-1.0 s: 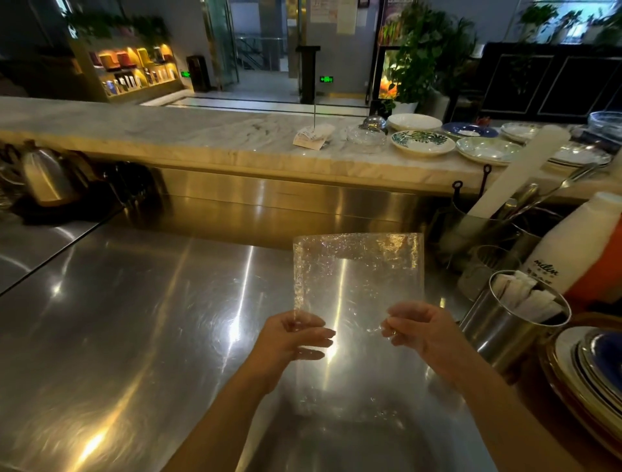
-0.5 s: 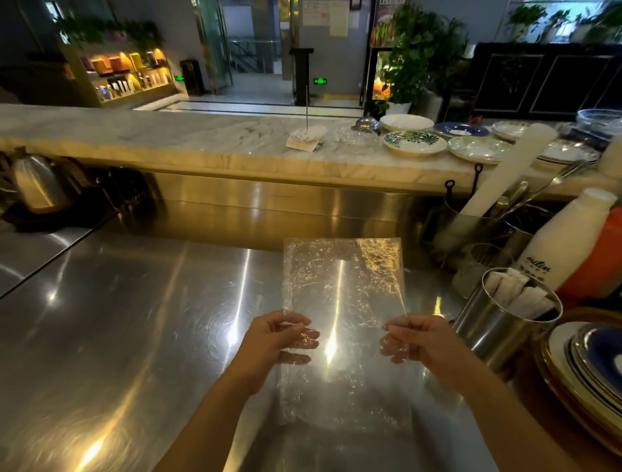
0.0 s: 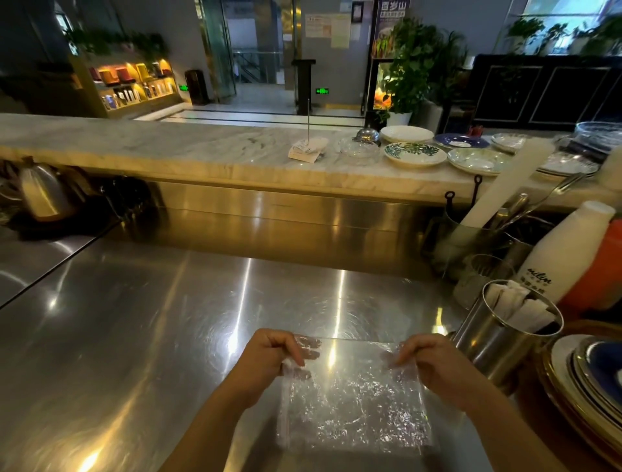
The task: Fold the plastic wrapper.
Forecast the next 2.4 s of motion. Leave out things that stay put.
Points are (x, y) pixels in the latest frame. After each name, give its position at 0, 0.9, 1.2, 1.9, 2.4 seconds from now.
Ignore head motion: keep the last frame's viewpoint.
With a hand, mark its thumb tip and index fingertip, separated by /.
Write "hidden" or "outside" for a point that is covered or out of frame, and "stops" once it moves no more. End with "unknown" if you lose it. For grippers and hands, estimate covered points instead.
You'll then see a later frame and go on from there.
clear plastic wrapper: (354, 394) (362, 338) (357, 326) (358, 319) (348, 348)
left hand: (282, 365)/(302, 370) (350, 341)/(359, 340) (333, 311)/(338, 303) (332, 344)/(318, 307) (333, 363)/(323, 348)
right hand: (404, 362)/(396, 363) (365, 311)/(358, 263) (380, 316)/(384, 267) (386, 325)/(396, 310) (372, 353)/(373, 341)

